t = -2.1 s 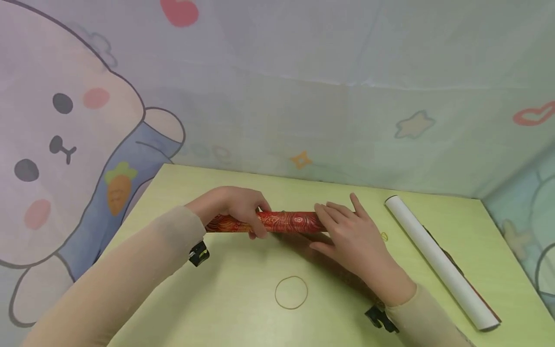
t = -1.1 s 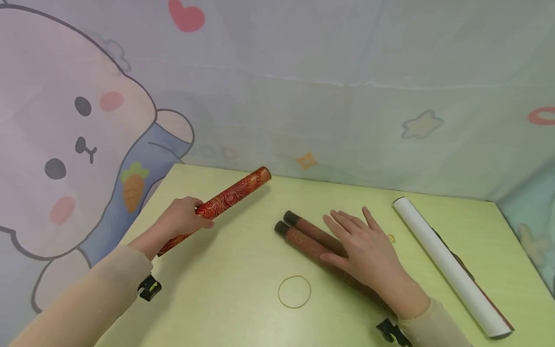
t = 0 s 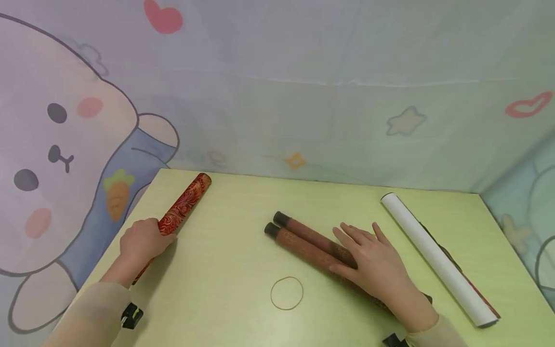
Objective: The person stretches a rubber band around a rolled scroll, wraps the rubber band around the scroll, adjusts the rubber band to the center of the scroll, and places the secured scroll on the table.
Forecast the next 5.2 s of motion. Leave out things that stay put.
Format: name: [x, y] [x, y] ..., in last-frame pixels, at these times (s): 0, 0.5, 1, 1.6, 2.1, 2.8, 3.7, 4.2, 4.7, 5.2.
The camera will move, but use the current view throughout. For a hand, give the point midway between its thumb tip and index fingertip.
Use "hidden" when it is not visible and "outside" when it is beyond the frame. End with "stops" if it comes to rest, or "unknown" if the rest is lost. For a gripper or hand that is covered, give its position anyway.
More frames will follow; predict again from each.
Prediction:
round yellow rubber band: [287, 293] [287, 293] [287, 293] [287, 293] [287, 293] [287, 293] [287, 292] [287, 290] [289, 282] [294, 250]
left hand: [172, 233] [172, 226] [194, 207] [235, 219] [253, 233] [278, 271] [274, 271] [273, 267] [278, 261] [288, 245]
right hand: [328, 244] [328, 245] [330, 244] [333, 249] [333, 253] [330, 260] [320, 263] [316, 262] [315, 261] [311, 255]

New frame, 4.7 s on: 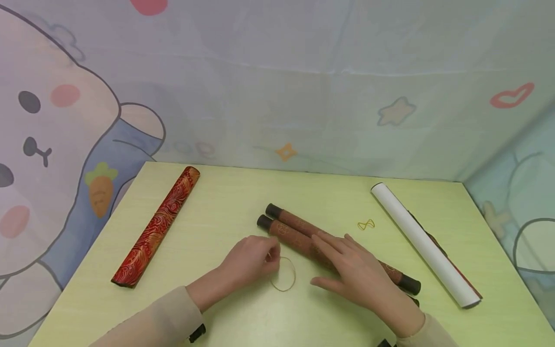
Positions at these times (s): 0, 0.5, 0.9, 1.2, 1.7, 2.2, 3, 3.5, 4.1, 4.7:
round yellow rubber band: [283, 274] [288, 243] [291, 236] [294, 232] [294, 234] [295, 229] [285, 215] [279, 215] [280, 207] [269, 208]
left hand: [272, 254] [282, 238] [291, 228] [293, 225] [283, 221] [279, 213] [273, 192] [278, 190] [288, 202] [279, 204]
right hand: [309, 253] [304, 247] [292, 235] [293, 234] [302, 229] [307, 224] [290, 237] [287, 239] [283, 238] [303, 229]

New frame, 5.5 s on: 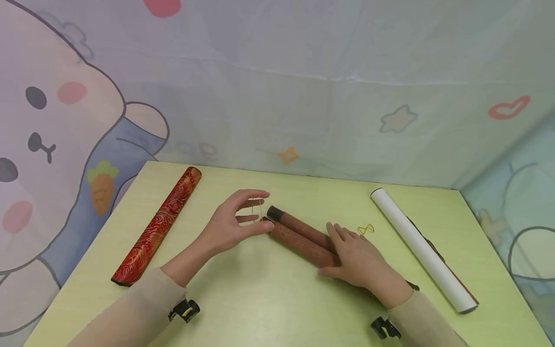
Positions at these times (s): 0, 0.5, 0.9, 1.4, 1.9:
brown double-roller scroll with black ends: [330, 253] [330, 253] [329, 252] [331, 253] [337, 241]
round yellow rubber band: [258, 211] [257, 214] [256, 216] [253, 219] [243, 218]
left hand: [269, 207] [269, 211] [269, 213] [265, 215] [257, 213]

